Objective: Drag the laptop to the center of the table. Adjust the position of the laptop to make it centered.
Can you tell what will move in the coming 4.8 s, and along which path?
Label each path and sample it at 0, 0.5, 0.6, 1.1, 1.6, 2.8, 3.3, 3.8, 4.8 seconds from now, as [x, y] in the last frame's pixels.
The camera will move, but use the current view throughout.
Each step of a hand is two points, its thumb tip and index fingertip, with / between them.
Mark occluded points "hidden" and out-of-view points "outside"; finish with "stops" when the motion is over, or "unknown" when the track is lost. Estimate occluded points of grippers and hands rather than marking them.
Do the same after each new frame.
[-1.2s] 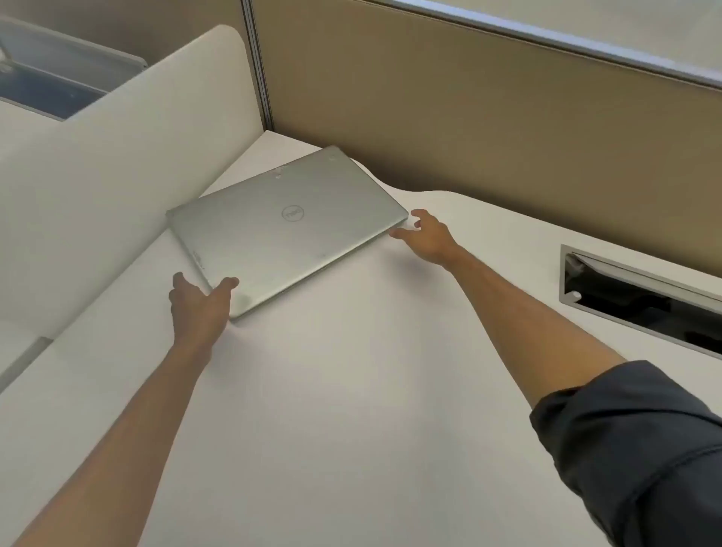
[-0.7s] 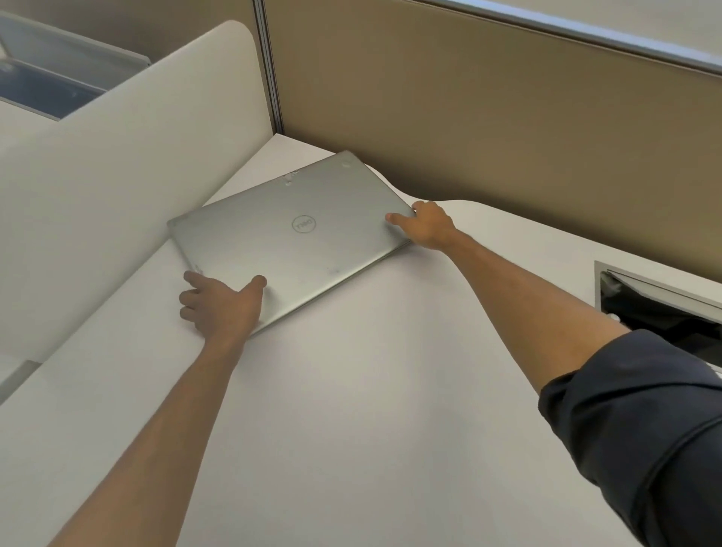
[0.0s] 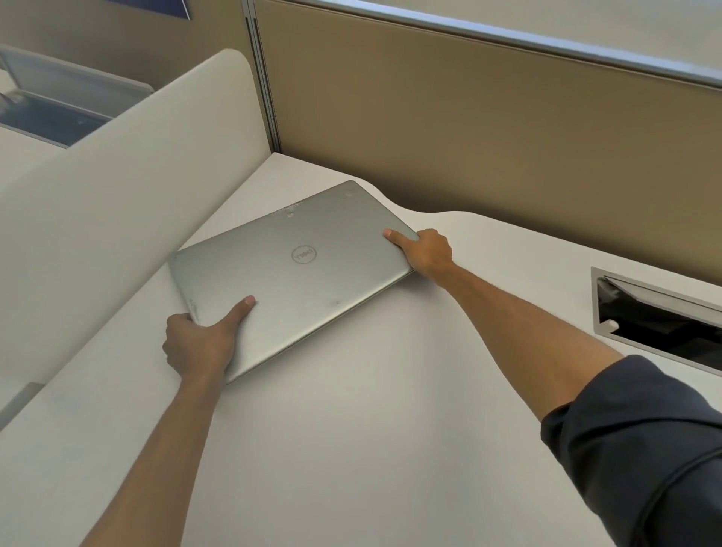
silver Dell laptop: [303, 255] [339, 311] [349, 329] [405, 414] [483, 511] outside outside outside [559, 546]
left hand: [250, 292]/[207, 325] [256, 353]/[218, 377] [260, 371]/[220, 395] [304, 465]/[257, 489] outside outside outside outside/[360, 542] [437, 522]/[393, 469]
right hand: [385, 229]/[406, 250] [435, 285]/[448, 306] [448, 302]/[460, 324] [516, 378]/[529, 405] [611, 473]/[624, 506] outside outside/[665, 518] outside outside

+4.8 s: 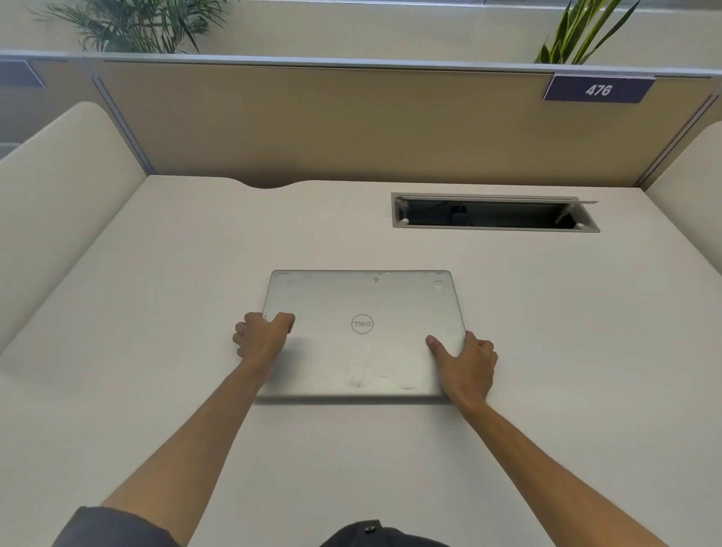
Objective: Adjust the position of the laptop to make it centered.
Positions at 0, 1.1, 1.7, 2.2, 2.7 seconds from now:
left hand: [285, 329]/[268, 328] [272, 394]/[257, 362] [273, 388]/[255, 359] [271, 393]/[250, 361] [262, 392]/[250, 367]
right hand: [431, 338]/[463, 338] [422, 396]/[466, 342] [421, 389]/[460, 341] [420, 391]/[461, 341] [426, 395]/[462, 339]

